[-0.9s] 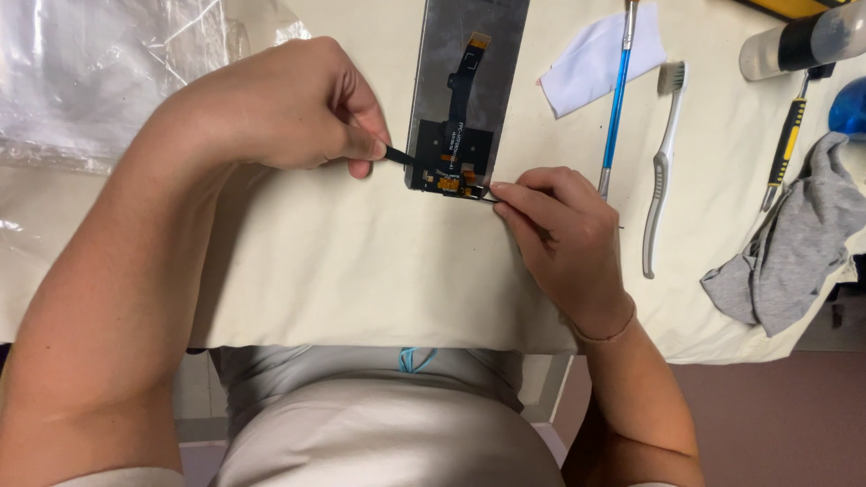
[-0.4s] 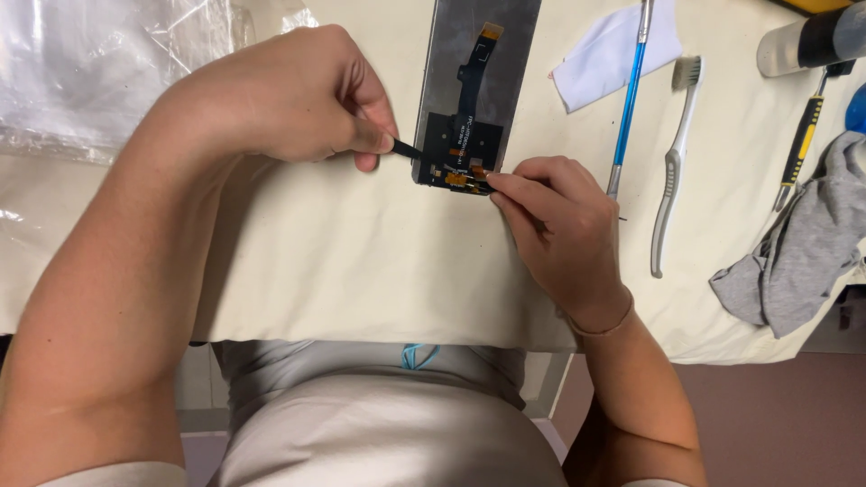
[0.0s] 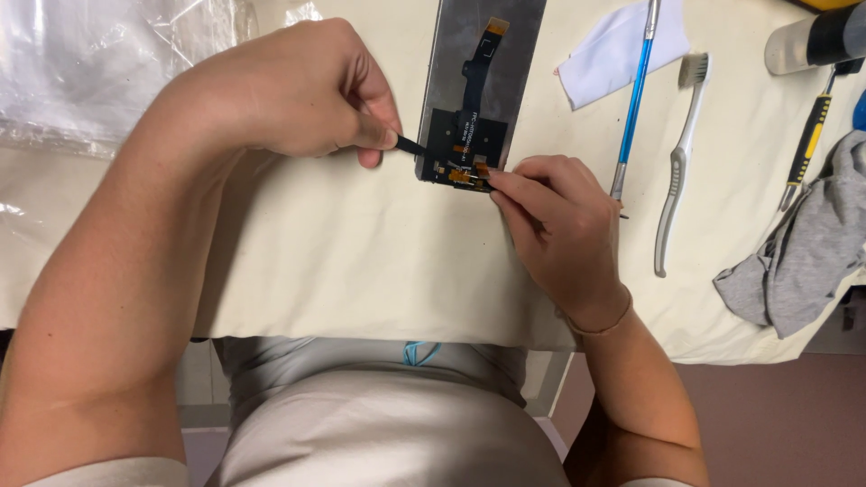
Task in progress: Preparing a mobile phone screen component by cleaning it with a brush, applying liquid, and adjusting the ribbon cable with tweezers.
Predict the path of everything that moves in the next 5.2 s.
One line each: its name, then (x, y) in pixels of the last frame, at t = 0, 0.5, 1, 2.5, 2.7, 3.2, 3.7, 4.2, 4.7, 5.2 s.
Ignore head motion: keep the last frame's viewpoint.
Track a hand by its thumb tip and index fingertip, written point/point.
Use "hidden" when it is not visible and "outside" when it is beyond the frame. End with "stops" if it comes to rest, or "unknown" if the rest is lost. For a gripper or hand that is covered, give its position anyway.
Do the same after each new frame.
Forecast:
phone screen with ribbon cable: (478, 87) (478, 87) (478, 87) (478, 87) (478, 87) (457, 82) (476, 127) (468, 120) (443, 116) (447, 117)
black pointed tweezers: (407, 145) (407, 144) (406, 143) (390, 89) outside outside outside outside stops
long black tweezers: (484, 184) (482, 184) (475, 182) (545, 84) (576, 155) (602, 238) stops
small needle-tip squeeze bottle: (819, 41) (819, 41) (819, 41) (819, 41) (819, 41) (819, 41) (819, 41) (763, 24) (531, 47) (530, 41)
left hand: (388, 138)/(378, 167) (388, 138)/(382, 164) (386, 136)/(385, 162) (373, 81)/(374, 105) (382, 4)/(400, 11) outside (402, 28)/outside (378, 158)/(377, 45) stops
right hand: (501, 181)/(494, 182) (494, 178)/(492, 187) (491, 177)/(485, 183) (532, 71)/(524, 49) (561, 143)/(568, 119) (442, 177)/(510, 101) (642, 91)/(815, 30) (712, 43)/(811, 6) (572, 83)/(530, 19) (575, 70)/(539, 24)

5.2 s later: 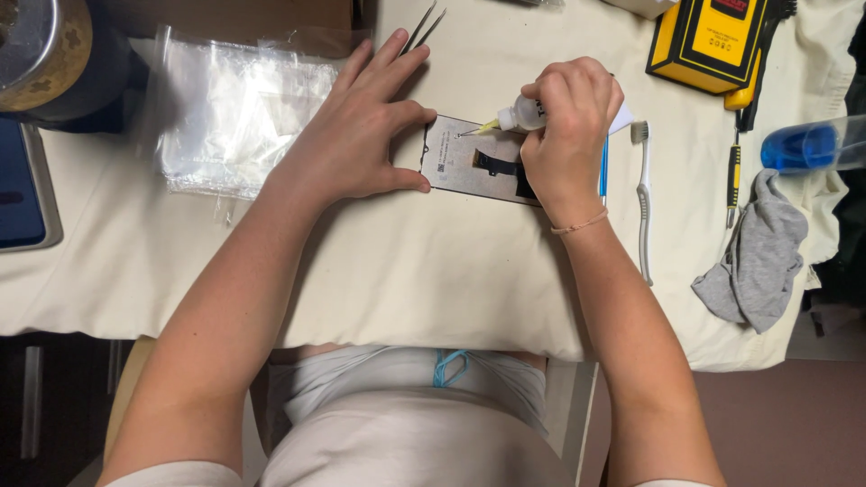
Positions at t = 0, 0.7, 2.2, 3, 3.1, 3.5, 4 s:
phone screen with ribbon cable: (479, 161) (493, 161) (492, 162) (467, 143) (467, 137) (483, 148) (481, 150)
small needle-tip squeeze bottle: (528, 115) (576, 128) (606, 176) (735, 151) stops
blue double-ended brush: (605, 169) (605, 169) (605, 169) (605, 169) (620, 152) (688, 187) (606, 152)
left hand: (427, 195)/(428, 123) (425, 193)/(429, 121) (421, 190)/(436, 123) (431, 216)/(379, 139) (443, 214)/(381, 145) (439, 242)/(427, 179) (437, 224)/(452, 115)
right hand: (560, 130)/(534, 103) (598, 142)/(582, 113) (601, 189)/(608, 159) (620, 173)/(629, 174) (595, 180)/(603, 183) (602, 175)/(603, 169) (545, 146)/(528, 142)

